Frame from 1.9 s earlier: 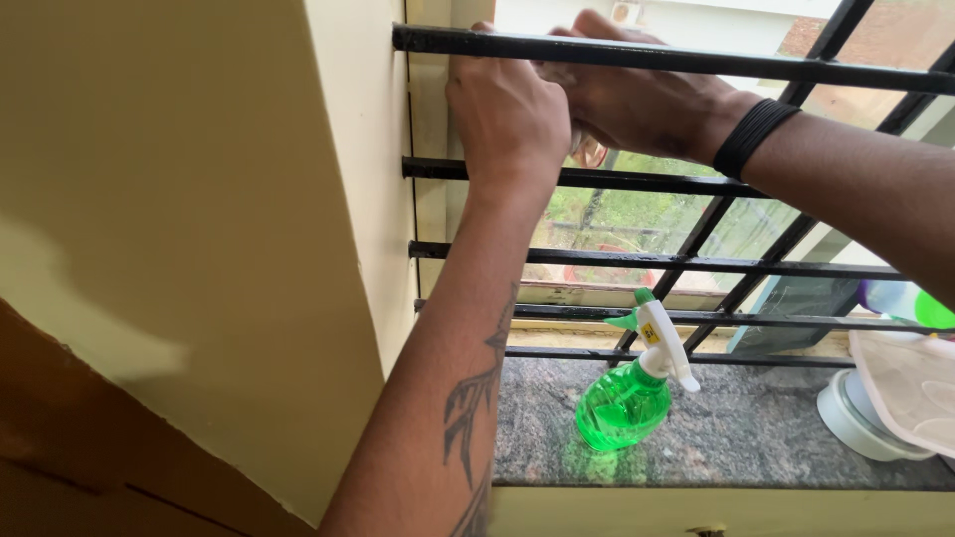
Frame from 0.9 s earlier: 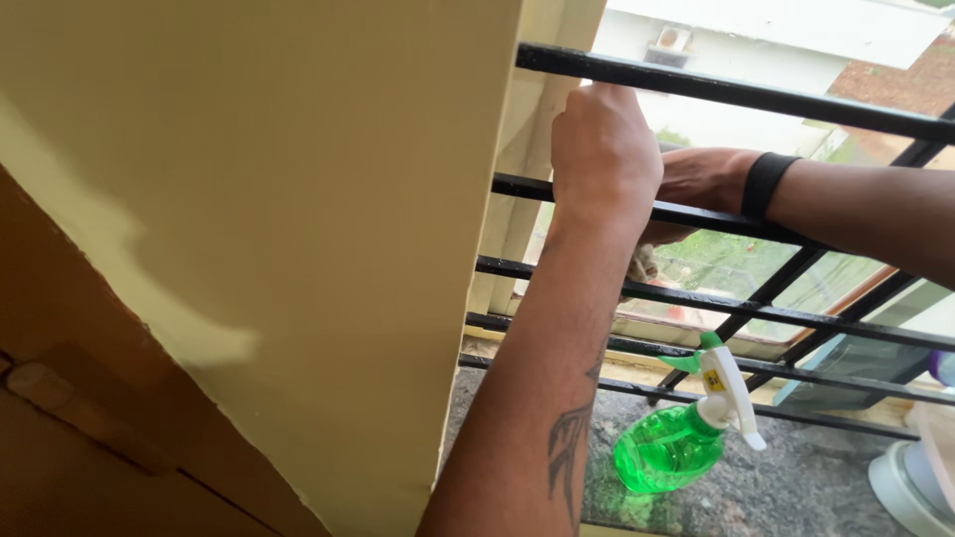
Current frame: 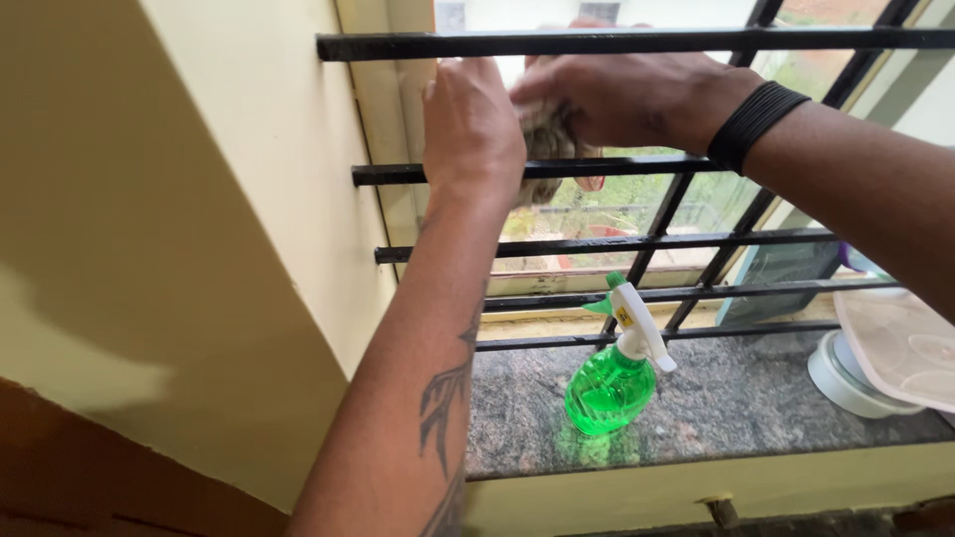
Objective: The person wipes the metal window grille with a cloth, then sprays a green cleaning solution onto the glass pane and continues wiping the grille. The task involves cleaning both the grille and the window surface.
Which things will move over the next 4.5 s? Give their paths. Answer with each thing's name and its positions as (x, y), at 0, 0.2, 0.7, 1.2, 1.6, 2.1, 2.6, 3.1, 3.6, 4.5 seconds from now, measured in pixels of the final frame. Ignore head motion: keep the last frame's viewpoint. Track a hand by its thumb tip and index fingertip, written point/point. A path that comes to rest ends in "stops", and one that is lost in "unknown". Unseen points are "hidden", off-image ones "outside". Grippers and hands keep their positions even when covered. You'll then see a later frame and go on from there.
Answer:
floral cleaning cloth: (549, 142) (556, 142) (611, 132) (763, 217) (554, 217) (532, 205) (507, 263) (521, 309) (530, 302) (529, 275)
left hand: (500, 88)/(483, 73) (487, 86)/(478, 54) (473, 76)/(487, 84) (478, 89)/(492, 100) (482, 96)/(497, 102) (486, 78)/(493, 87) (489, 66)/(494, 73) (507, 72)/(501, 81) (514, 78)/(502, 67) (497, 85)/(473, 45)
right hand: (554, 123)/(507, 100) (601, 120)/(549, 72) (672, 193)/(640, 167) (763, 266)/(790, 243) (604, 224)/(583, 212) (603, 203)/(572, 171) (511, 159)/(507, 141) (510, 149)/(507, 102) (496, 148)/(516, 128) (523, 213)/(488, 216)

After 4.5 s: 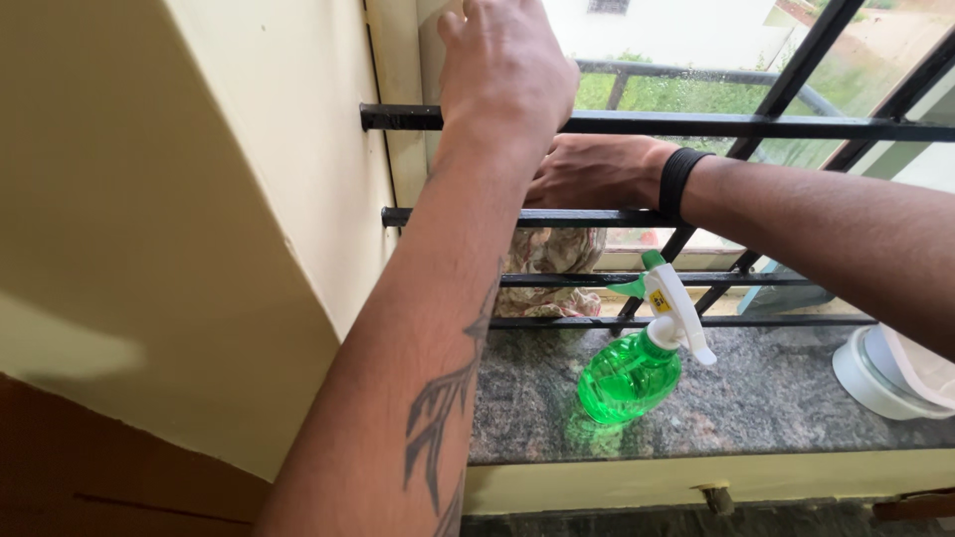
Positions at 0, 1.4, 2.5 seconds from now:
floral cleaning cloth: (549, 261) (587, 264) (551, 210)
left hand: (536, 46)/outside (576, 33)/outside (494, 18)/outside
right hand: (548, 194)/(510, 194) (568, 201)/(539, 201) (542, 107)/(513, 72)

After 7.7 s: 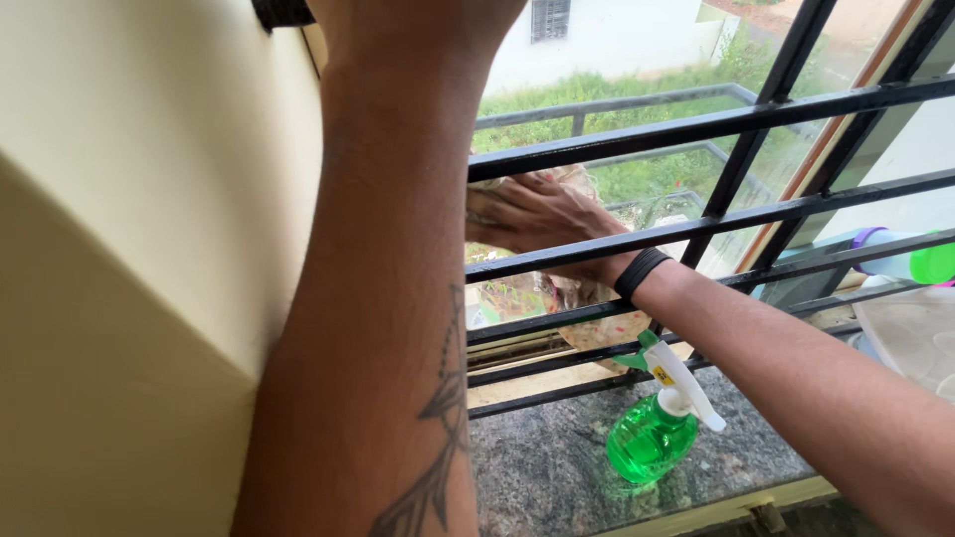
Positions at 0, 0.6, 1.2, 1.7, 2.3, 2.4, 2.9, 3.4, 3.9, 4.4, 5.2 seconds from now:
floral cleaning cloth: (575, 276) (598, 218) (571, 257) (505, 281) (548, 287) (549, 283) (524, 267) (565, 310) hidden outside (777, 307)
right hand: (499, 231)/(453, 215) (637, 134)/(698, 114) (636, 188)/(652, 203) (567, 232)/(579, 247) (616, 223)/(619, 240) (610, 231)/(613, 248) (526, 254)/(531, 241) (606, 335)/(585, 282) unknown

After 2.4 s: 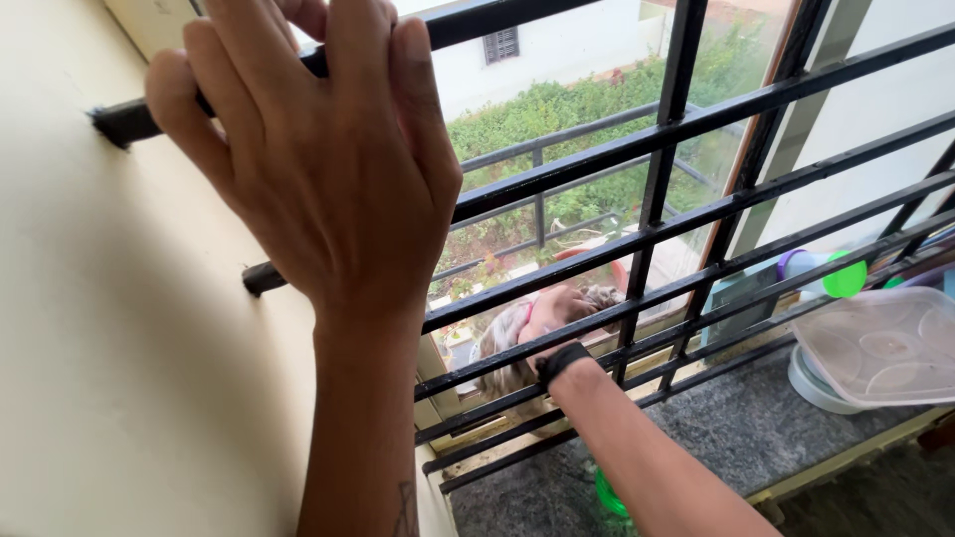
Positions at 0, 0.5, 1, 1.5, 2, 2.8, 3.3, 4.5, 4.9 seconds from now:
floral cleaning cloth: (515, 337) (480, 346) (498, 403) outside (931, 330) (678, 361) (688, 306) (698, 307) (674, 302)
left hand: (376, 64)/(353, 19) (326, 38)/(328, 65) (306, 30)/(312, 57) (277, 39)/(288, 69) (461, 236)/(387, 186) (494, 294)/(469, 224) (491, 289)/(469, 226) (495, 278)/(484, 222) (493, 278)/(484, 224)
right hand: (560, 287)/(567, 298) (481, 335)/(483, 323) (528, 420)/(511, 377) (890, 285)/outside outside (682, 267)/(693, 245) (654, 215)/(672, 152) (560, 253)/(535, 227) (595, 285)/(569, 277)

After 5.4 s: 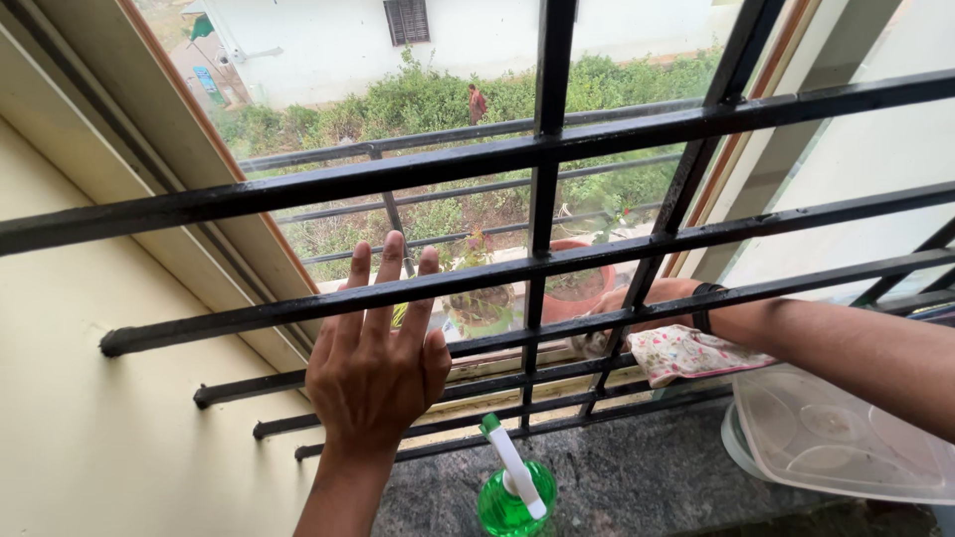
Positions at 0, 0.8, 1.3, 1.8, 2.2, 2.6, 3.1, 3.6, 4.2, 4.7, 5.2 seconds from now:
floral cleaning cloth: (671, 351) (685, 341) (680, 273) (691, 161) (602, 177) (499, 326) (587, 242) (676, 207) (620, 298) (590, 324) (533, 341)
left hand: (431, 320)/(431, 252) (435, 319)/(428, 269) (426, 310)/(420, 267) (435, 312)/(420, 270) (431, 303)/(431, 253) (429, 309)/(426, 262) (426, 311)/(424, 261) (422, 309)/(419, 259) (423, 302)/(423, 259) (424, 292)/(421, 254) (421, 291)/(422, 264)
right hand: (639, 319)/(612, 313) (675, 291)/(627, 298) (672, 246)/(676, 187) (623, 186)/(651, 127) (575, 211)/(582, 159) (555, 229)/(551, 186) (612, 248)/(600, 216) (690, 232)/(691, 217) (667, 287)/(657, 285) (618, 300)/(617, 305) (561, 326)/(553, 321)

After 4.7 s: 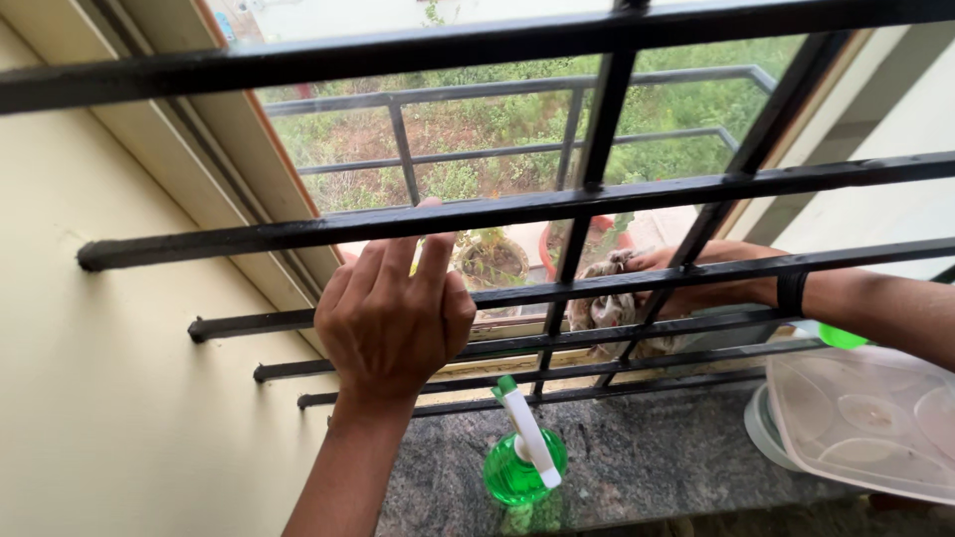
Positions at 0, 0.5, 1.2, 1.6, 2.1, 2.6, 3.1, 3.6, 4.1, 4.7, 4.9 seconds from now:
floral cleaning cloth: (615, 301) (554, 318) (540, 298) (635, 303) (729, 317) outside outside (450, 516) outside outside hidden
green spray bottle: (524, 456) (524, 456) (524, 456) (524, 456) (524, 456) (524, 456) (524, 456) (524, 456) (546, 472) (762, 531) (858, 457)
left hand: (442, 261)/(440, 219) (438, 260)/(440, 230) (436, 255)/(439, 230) (428, 252)/(425, 233) (436, 266)/(418, 254) outside/(580, 419) outside (403, 525)/(386, 452) (401, 476)/(385, 434) unknown
right hand: (647, 277)/(645, 282) (583, 303)/(575, 297) (570, 293)/(541, 288) (687, 290)/(654, 284) (776, 379)/(726, 345) outside outside/(650, 474) (513, 505)/(536, 394) (517, 494)/(535, 443) outside/(800, 523) outside

